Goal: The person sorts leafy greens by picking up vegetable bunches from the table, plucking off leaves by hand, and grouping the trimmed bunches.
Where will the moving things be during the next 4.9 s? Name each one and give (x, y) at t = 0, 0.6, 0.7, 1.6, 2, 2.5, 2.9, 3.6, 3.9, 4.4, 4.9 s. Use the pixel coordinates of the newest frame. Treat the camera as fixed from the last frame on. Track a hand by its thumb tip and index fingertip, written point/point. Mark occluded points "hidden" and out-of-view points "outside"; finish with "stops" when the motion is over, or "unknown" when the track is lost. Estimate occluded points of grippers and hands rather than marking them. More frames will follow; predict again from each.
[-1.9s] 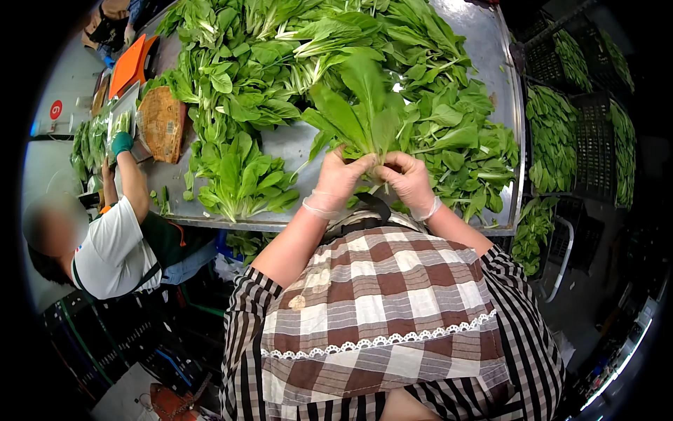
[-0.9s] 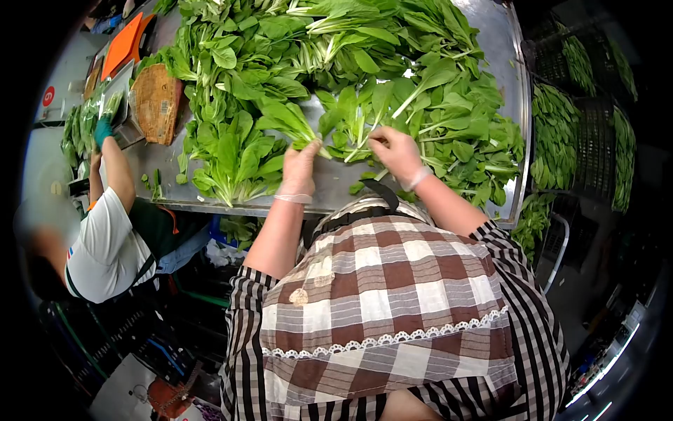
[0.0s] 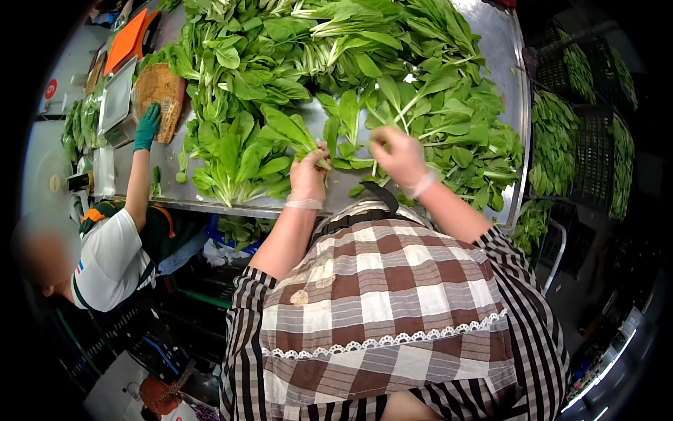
bunch of leafy greens: (292, 133) (329, 128) (339, 124) (337, 118) (344, 121) (291, 126) (295, 149) (300, 136) (277, 158) (279, 142) (313, 121)
small bok choy plant: (347, 116) (377, 106) (375, 110) hidden hidden hidden hidden hidden hidden hidden hidden
leafy green sprig: hidden hidden hidden hidden hidden hidden hidden hidden hidden (372, 43) (405, 110)
left hand: (322, 152)/(320, 142) (348, 147)/(349, 139) (361, 146)/(363, 137) (359, 148)/(355, 136) (361, 154)/(364, 142) (317, 155)/(318, 143) (313, 169)/(314, 161) (317, 161)/(319, 155) (292, 176)/(295, 172) (307, 163)/(312, 158) (344, 151)/(344, 144)
right hand: (372, 143)/(377, 136) (384, 140)/(381, 141) (383, 151)/(382, 151) (375, 154)/(373, 154) (375, 151)/(366, 156) (373, 177)/(371, 178) (405, 145)/(407, 139) (351, 175)/(348, 160) (395, 169)/(398, 159) (349, 57)/(342, 63) (378, 147)/(380, 151)

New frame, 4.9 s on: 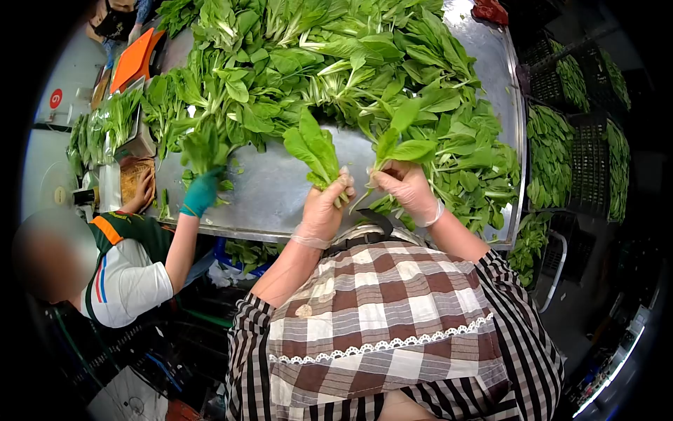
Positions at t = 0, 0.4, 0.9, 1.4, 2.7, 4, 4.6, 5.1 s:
bunch of leafy greens: (316, 152) (336, 154) (334, 149) (294, 160) (300, 148) (325, 154) (303, 154) (340, 159)
leafy green sprig: (397, 139) (368, 142) hidden hidden hidden hidden hidden hidden
small bok choy plant: hidden hidden hidden hidden (388, 128) (369, 149) (370, 139) (375, 150)
left hand: (344, 179)/(344, 172) (354, 183)/(354, 170) (353, 180)/(353, 172) (322, 178)/(322, 169) (327, 178)/(330, 169) (356, 180)/(352, 170) (341, 176)/(333, 169) (356, 185)/(354, 178)
right hand: (374, 174)/(376, 178) (357, 194)/(366, 194) (368, 189)/(364, 191) (352, 92)/(348, 105) (391, 162)/(377, 170) (360, 190)/(361, 187) (366, 175)/(370, 172) (360, 188)/(358, 188)

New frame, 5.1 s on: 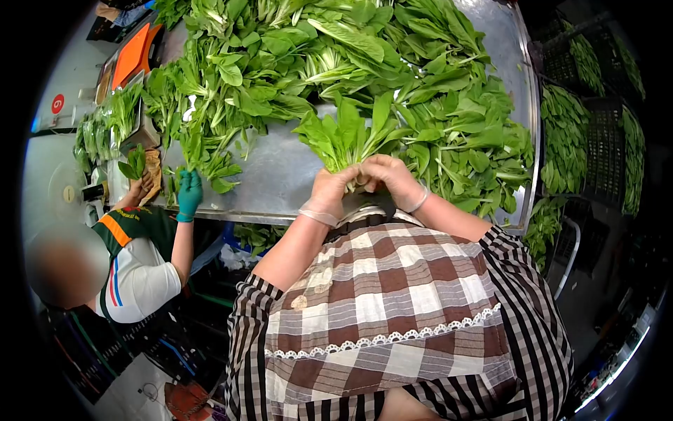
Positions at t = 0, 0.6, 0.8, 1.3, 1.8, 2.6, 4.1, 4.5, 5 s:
bunch of leafy greens: (342, 139) (329, 150) (307, 148) (312, 147) (319, 146) (300, 137) (264, 176) (248, 170) (248, 170)
small bok choy plant: (379, 128) (374, 134) (380, 126) (367, 148) (349, 136) hidden hidden hidden hidden
left hand: (359, 165)/(357, 158) (342, 182)/(343, 178) (319, 183)/(322, 176) (342, 171)/(339, 164) (332, 162)/(350, 160) (328, 158)/(335, 153) (286, 196)/(274, 186) (290, 179)/(267, 161) (328, 92)/(321, 76)
right hand: (364, 169)/(362, 169) (391, 118)/(387, 120) (406, 113)/(396, 117) (379, 129)/(366, 123) (363, 125)/(359, 118) (383, 131)/(377, 121) (389, 137)/(389, 109) (422, 156)/(426, 138) (357, 97)/(357, 101)

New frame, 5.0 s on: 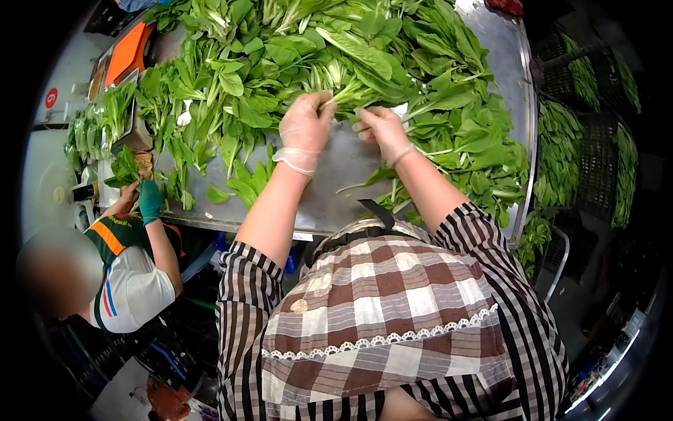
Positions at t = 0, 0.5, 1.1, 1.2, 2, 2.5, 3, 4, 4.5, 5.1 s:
bunch of leafy greens: (363, 91) (352, 155) (319, 150) (310, 155) (290, 159) (296, 162) (308, 152) (289, 163) (317, 149) (326, 147)
leafy green sprig: hidden (395, 103) (387, 116) (386, 124) hidden hidden hidden hidden hidden hidden
small bok choy plant: hidden hidden hidden hidden (349, 134) (349, 134) (354, 145) (370, 131) hidden hidden
left hand: (331, 106)/(324, 90) (352, 208)/(354, 197) (341, 195)/(338, 183) (337, 192)/(333, 183) (328, 182)/(325, 178) (326, 187)/(329, 178) (347, 178)/(345, 173) (330, 164)/(331, 165) (351, 169)/(352, 166) (358, 174)/(357, 166)
right hand: (359, 112)/(358, 116) (363, 129)/(365, 135) (370, 133)/(373, 134) (375, 145)/(377, 144) (360, 170)/(360, 164) (341, 161)/(346, 153) (375, 172)/(380, 168) (377, 160)/(386, 159) (365, 174)/(371, 172) (379, 167)/(391, 161)

